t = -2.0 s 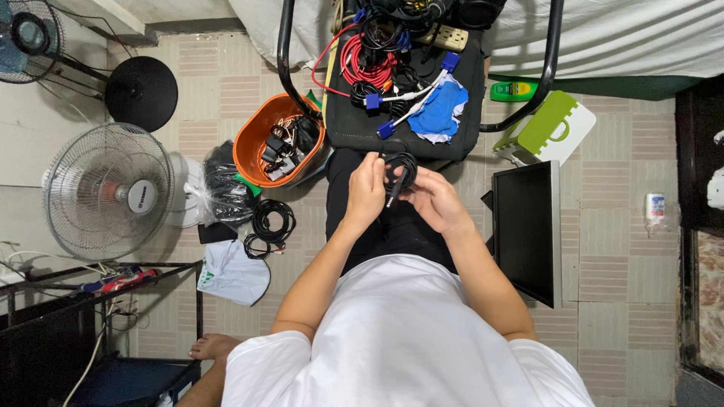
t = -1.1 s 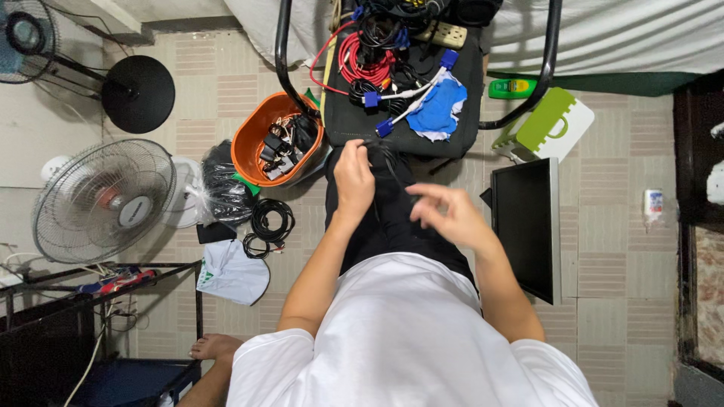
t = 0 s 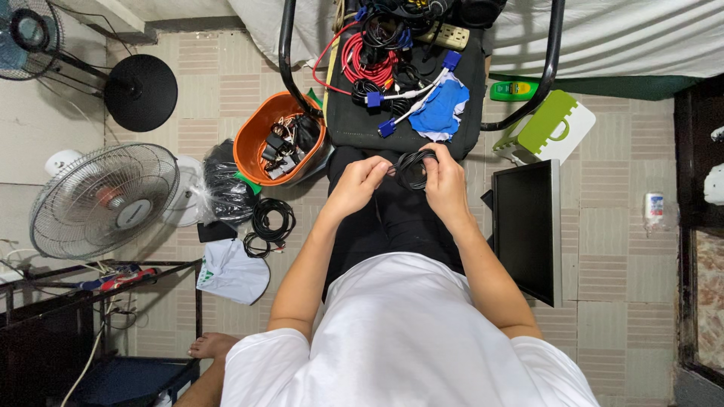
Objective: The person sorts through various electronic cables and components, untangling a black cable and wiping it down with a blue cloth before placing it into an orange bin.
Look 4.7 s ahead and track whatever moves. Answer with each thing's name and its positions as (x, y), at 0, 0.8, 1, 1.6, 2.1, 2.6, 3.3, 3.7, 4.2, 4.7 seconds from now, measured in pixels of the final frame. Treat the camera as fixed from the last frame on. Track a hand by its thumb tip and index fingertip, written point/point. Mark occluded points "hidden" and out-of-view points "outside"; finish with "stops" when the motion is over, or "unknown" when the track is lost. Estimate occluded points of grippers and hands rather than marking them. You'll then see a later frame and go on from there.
left hand: (387, 164)/(392, 172) (385, 162)/(387, 168) (377, 157)/(377, 170) (406, 173)/(408, 182) (402, 170)/(399, 183) (404, 178)/(405, 178) (407, 173)/(409, 146) (404, 160)/(402, 142) (401, 159)/(390, 148) (406, 163)/(386, 148)
right hand: (427, 154)/(423, 149) (419, 169)/(413, 151) (416, 166)/(413, 149) (418, 168)/(416, 152) (414, 173)/(420, 139) (411, 175)/(411, 167) (423, 148)/(426, 145) (420, 152)/(421, 149) (418, 149)/(414, 148) (425, 149)/(415, 151)

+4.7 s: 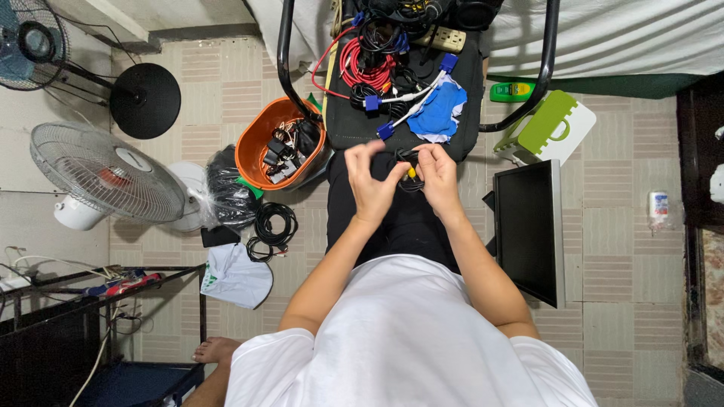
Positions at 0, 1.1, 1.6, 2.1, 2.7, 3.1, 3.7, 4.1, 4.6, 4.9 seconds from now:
left hand: (403, 164)/(383, 149) (410, 170)/(395, 163) (401, 177)/(398, 165) (401, 177)/(397, 168) (402, 172)/(398, 167) (407, 181)/(404, 170) (393, 168)/(393, 177) (403, 169)/(393, 164) (397, 174)/(396, 171) (397, 172)/(392, 167)
right hand: (422, 151)/(413, 152) (405, 169)/(410, 153) (406, 173)/(411, 160) (406, 172)/(410, 162) (406, 169)/(408, 156) (406, 167)/(407, 159) (403, 169)/(404, 163) (404, 169)/(405, 162) (404, 182)/(406, 165) (404, 181)/(403, 164)

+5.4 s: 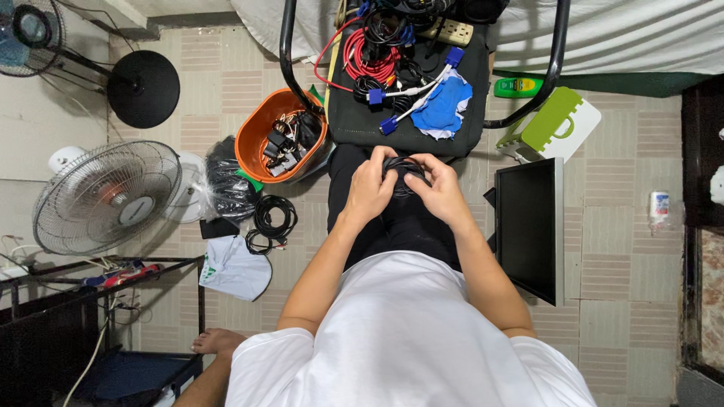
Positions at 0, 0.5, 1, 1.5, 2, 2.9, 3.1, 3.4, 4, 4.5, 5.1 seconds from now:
coiled black RCA cable: (404, 174) (403, 170) (404, 172) (410, 165) (414, 166) (403, 164) (403, 167) (393, 162) (395, 166) (402, 165) (396, 167)
left hand: (392, 168)/(391, 157) (398, 161)/(389, 156) (397, 163)/(388, 160) (403, 160)/(399, 153) (396, 161)/(400, 173) (398, 165)/(400, 154) (399, 162)/(400, 154) (384, 151)/(377, 145) (386, 153)/(380, 150) (390, 158)/(390, 158) (387, 161)/(380, 157)
right hand: (406, 178)/(405, 160) (417, 173)/(419, 157) (423, 176)/(425, 167) (408, 174)/(406, 167) (414, 169)/(412, 167) (405, 165)/(408, 162) (403, 170)/(404, 163) (413, 173)/(411, 157) (441, 175)/(436, 169) (426, 160)/(422, 153) (395, 177)/(397, 156)

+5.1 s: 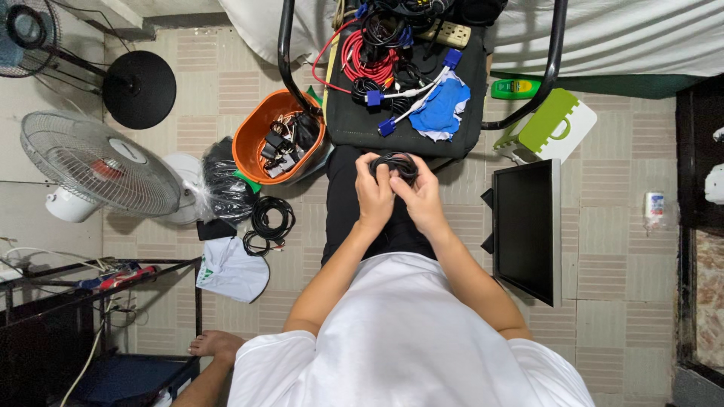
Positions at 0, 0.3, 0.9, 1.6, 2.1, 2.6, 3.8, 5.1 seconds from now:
coiled black RCA cable: (395, 168) (398, 176) (387, 178) (398, 177) (399, 175) (398, 160) (398, 86) (398, 86)
left hand: (386, 163)/(379, 158) (404, 173)/(400, 163) (392, 160)/(389, 158) (400, 171)/(398, 162) (400, 165)/(399, 162) (380, 161)/(378, 154) (317, 150)/(318, 151) (277, 145)/(250, 143)
right hand: (394, 179)/(397, 157) (397, 185)/(401, 155) (398, 190)/(400, 171) (402, 191)/(402, 177) (405, 184)/(402, 169) (403, 156)/(403, 145) (427, 113)/(430, 101) (424, 116)/(432, 109)

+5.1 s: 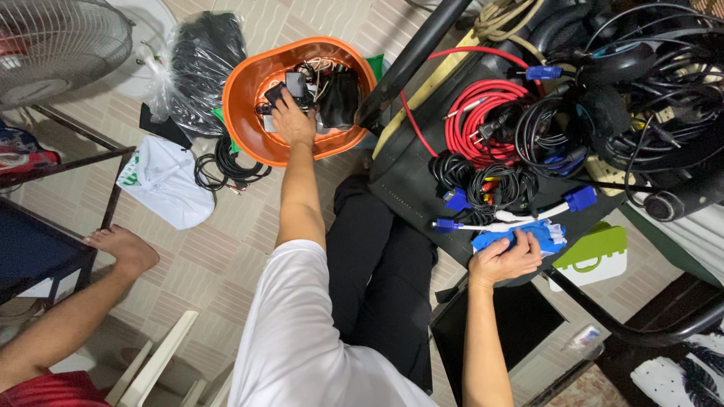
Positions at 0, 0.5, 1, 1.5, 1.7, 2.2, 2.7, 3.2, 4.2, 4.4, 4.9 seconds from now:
blue and white cloth: (520, 237) (520, 237) (520, 237) (520, 237) (520, 237) (521, 266) (481, 323) (453, 405) outside (433, 397) (427, 395)
black power adapter with cord: (278, 95) (278, 95) (278, 95) (295, 97) (307, 108) (370, 279) (379, 387) (385, 398) (422, 390) (427, 382) (434, 389)
left hand: (311, 107)/(278, 87) (322, 121)/(322, 114) (321, 93)/(293, 73) (311, 102)/(307, 94) (316, 112)/(316, 115) (359, 238)/(368, 251) (394, 347)/(386, 359) (417, 366)/(404, 377) (427, 367)/(425, 375) (427, 374)/(426, 378) (426, 383)/(436, 380)
right hand: (506, 235)/(519, 230) (506, 236)/(518, 229) (507, 234)/(520, 228) (512, 233)/(526, 226) (511, 231)/(535, 227) (515, 257)/(529, 252) (511, 316)/(499, 303) (462, 373)/(444, 357) (455, 395)/(444, 376) (452, 370)/(445, 362) (459, 374)/(462, 375)

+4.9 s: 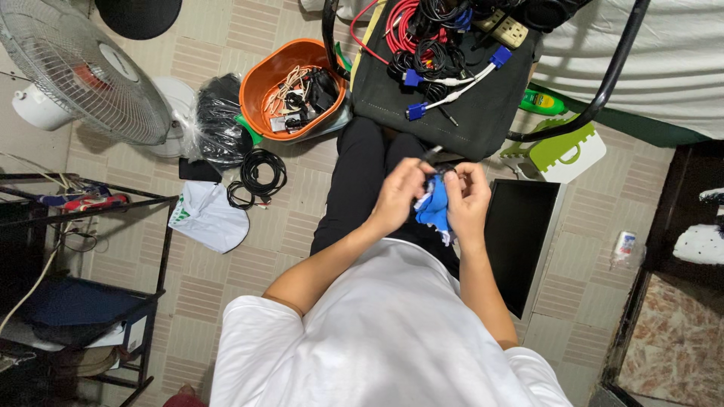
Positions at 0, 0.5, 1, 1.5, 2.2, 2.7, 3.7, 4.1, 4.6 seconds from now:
blue and white cloth: (433, 206) (435, 219) (491, 204) (458, 213) (441, 232) (444, 224) (453, 224) (455, 226) hidden
black power adapter with cord: (428, 179) (429, 178) (423, 175) (421, 174) (421, 174) (426, 167) (433, 186) (438, 196) (418, 170)
left hand: (418, 171)/(428, 174) (424, 199)/(437, 182) (419, 174)/(421, 174) (427, 175)/(434, 179) (414, 160)/(421, 171) (419, 171)/(430, 165) (437, 207)/(436, 202) (427, 202)/(435, 196) (413, 164)/(416, 171)
right hand: (449, 173)/(452, 175) (438, 185)/(441, 179) (521, 169)/(520, 168) (482, 177)/(482, 173) (452, 199)/(450, 195) (456, 189)/(461, 184) (459, 186)/(457, 175) (538, 175)/(543, 179) (519, 166)/(514, 171)

